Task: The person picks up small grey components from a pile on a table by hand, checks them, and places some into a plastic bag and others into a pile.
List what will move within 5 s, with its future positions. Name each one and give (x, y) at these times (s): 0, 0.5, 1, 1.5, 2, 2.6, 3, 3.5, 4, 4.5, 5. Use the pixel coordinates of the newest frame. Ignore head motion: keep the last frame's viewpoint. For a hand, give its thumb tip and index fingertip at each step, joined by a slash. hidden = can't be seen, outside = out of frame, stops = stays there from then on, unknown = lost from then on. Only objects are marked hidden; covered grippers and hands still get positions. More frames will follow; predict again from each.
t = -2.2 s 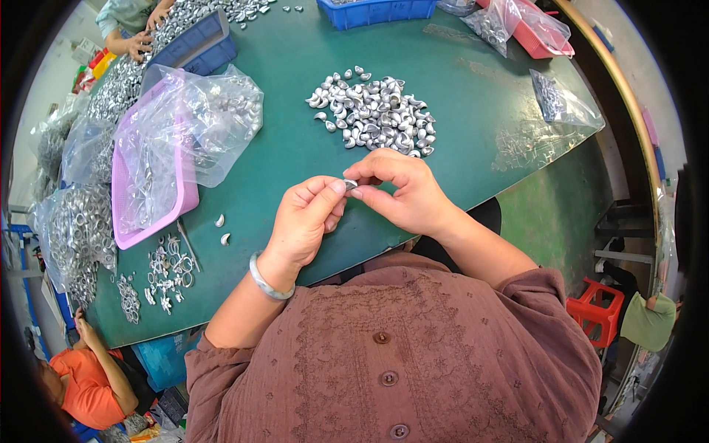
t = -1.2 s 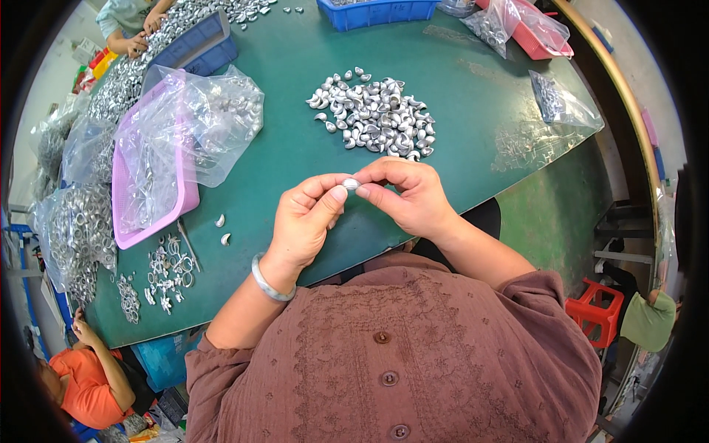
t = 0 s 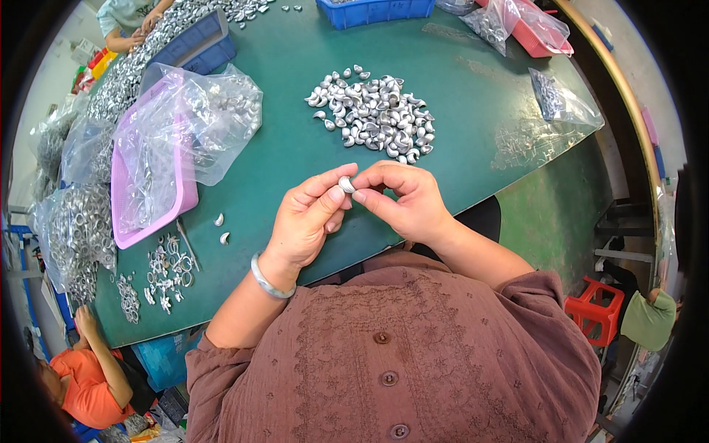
small grey teardrop component: (347, 185) (346, 185) (348, 185) (352, 188) (335, 182) (317, 193) (315, 197) (315, 158) (300, 168) (304, 168) (311, 174)
small grey teardrop component: (329, 125) (329, 125) (329, 125) (329, 125) (329, 125) (329, 125) (329, 125) (329, 125) (329, 125) (328, 122) (327, 141)
left hand: (338, 188)/(351, 169) (338, 185)/(353, 173) (344, 186)/(353, 177) (343, 196)/(348, 177) (336, 189)/(340, 179) (307, 176)/(324, 173) (315, 177)/(325, 170) (312, 138)/(319, 131) (302, 142)/(308, 136) (306, 138)/(314, 135) (313, 140)/(326, 145)
right hand: (361, 193)/(357, 185) (360, 194)/(351, 187) (358, 186)/(352, 190) (362, 195)/(357, 189) (363, 189)/(361, 179) (364, 141)/(356, 139) (361, 140)/(357, 139) (356, 129)/(353, 127) (348, 48)/(344, 35) (334, 129)/(331, 122) (338, 146)/(337, 136)

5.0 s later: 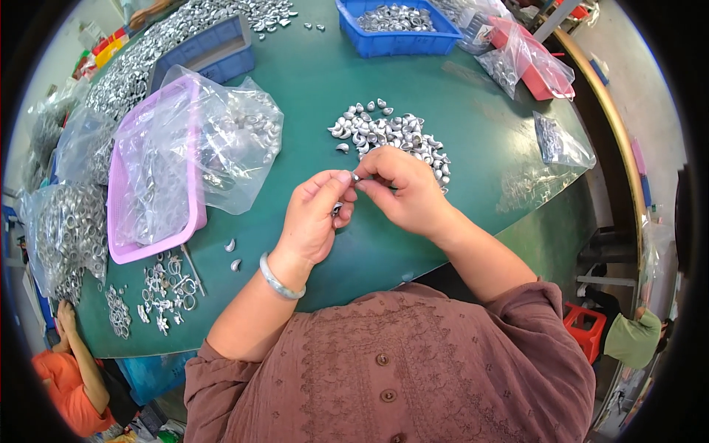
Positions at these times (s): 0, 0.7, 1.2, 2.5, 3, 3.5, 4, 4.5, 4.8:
small grey teardrop component: (354, 177) (365, 182) (366, 183) (369, 187) stops
left hand: (340, 174)/(352, 180) (350, 178)/(362, 189) (356, 184)/(367, 178) (355, 184)/(365, 181) (359, 188)/(371, 179) (354, 184)/(370, 180) (355, 184)/(369, 187) (354, 183)/(363, 191) (354, 183)/(364, 193)
right hand: (366, 184)/(367, 175) (377, 189)/(372, 176) (376, 191)/(373, 181) (379, 195)/(378, 182) stops

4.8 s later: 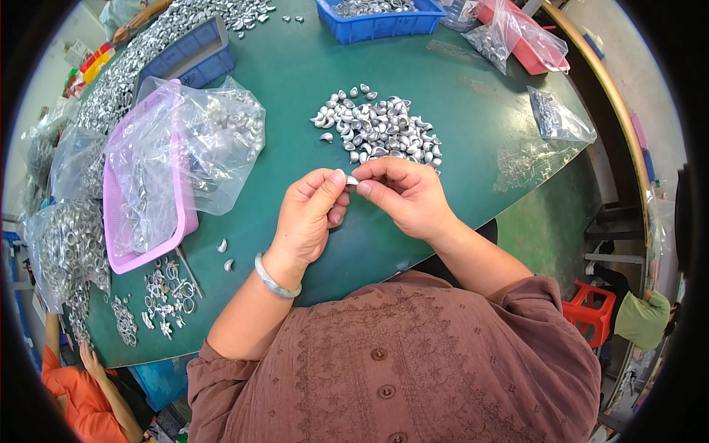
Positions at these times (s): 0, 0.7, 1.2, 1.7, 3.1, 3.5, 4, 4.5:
small grey teardrop component: (352, 181) (326, 178) (322, 190) (323, 190) hidden hidden hidden hidden
left hand: (337, 173)/(348, 183) (316, 165)/(328, 169) (321, 167)/(331, 165) (322, 167)/(332, 166) (334, 171)/(347, 176) (340, 176)/(351, 178) unknown
right hand: (364, 187)/(358, 175) (360, 148)/(359, 144) (353, 145)/(351, 142) (359, 145)/(355, 142) (364, 174)/(366, 175) (365, 177)/(367, 171) stops

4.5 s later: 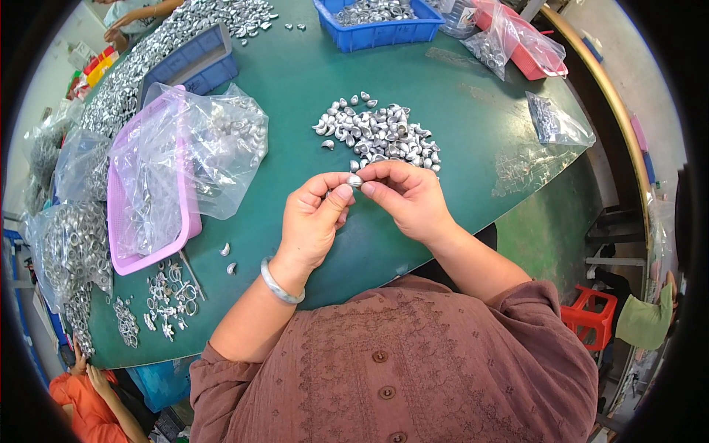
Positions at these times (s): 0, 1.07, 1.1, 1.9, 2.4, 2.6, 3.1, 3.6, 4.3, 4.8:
small grey teardrop component: (354, 181) (355, 185) (355, 185) (355, 187) (353, 188) (324, 173) (316, 201) hidden hidden hidden
small grey teardrop component: (353, 165) (353, 165) (353, 165) (353, 165) (353, 165) (353, 165) (352, 170) (349, 185) stops
left hand: (347, 186)/(354, 179) (348, 187)/(358, 173) (347, 186)/(358, 174) (348, 188)/(360, 172) (349, 190)/(360, 171) (323, 174)/(337, 163) (315, 171)/(323, 167) (335, 178)/(342, 185) (334, 183)/(343, 188) (336, 183)/(342, 194)
right hand: (367, 187)/(362, 178) (372, 192)/(368, 168) (372, 192)/(368, 168) (371, 192)/(366, 170) (382, 186)/(377, 166) (389, 170)/(384, 158) (359, 169)/(354, 159) (358, 189)/(354, 179) (360, 193)/(358, 189) (359, 196)/(357, 190)

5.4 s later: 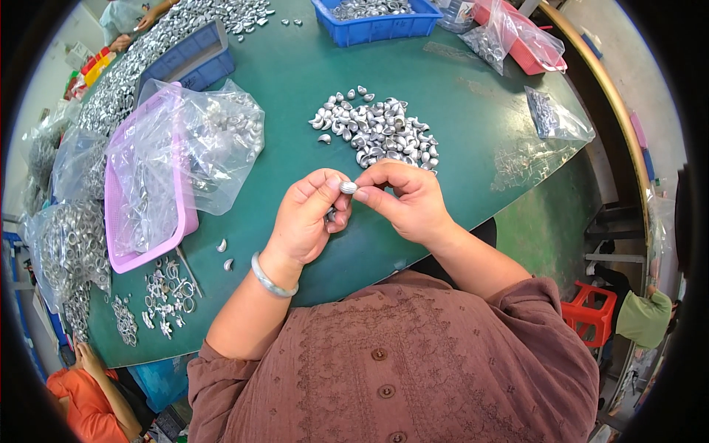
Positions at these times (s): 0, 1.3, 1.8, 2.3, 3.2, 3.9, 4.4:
small grey teardrop component: (348, 188) (356, 183) (352, 183) (311, 189) hidden hidden hidden
small grey teardrop component: (323, 138) (323, 138) (323, 138) (322, 139) (339, 173) (352, 182) (355, 179)
left hand: (334, 176)/(346, 189) (348, 186)/(358, 172) (342, 179)/(358, 176) (304, 162)/(318, 171) (327, 170)/(343, 183) (339, 176)/(351, 192) (342, 179)/(354, 186)
right hand: (360, 193)/(360, 188) (366, 192)/(370, 183) (364, 190)/(369, 182) (328, 143)/(330, 136) (353, 170)/(345, 165) (366, 178)/(360, 178) (367, 178)/(361, 179)

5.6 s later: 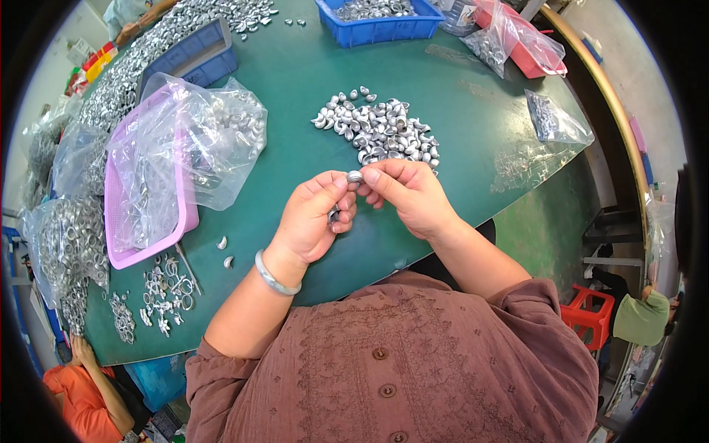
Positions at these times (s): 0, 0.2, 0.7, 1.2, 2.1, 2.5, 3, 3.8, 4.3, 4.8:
right hand: (369, 174)/(358, 177) (367, 179)/(359, 180) (369, 187)/(362, 175) (371, 190)/(370, 175) (369, 189)/(372, 178) (367, 187)/(366, 178) stops

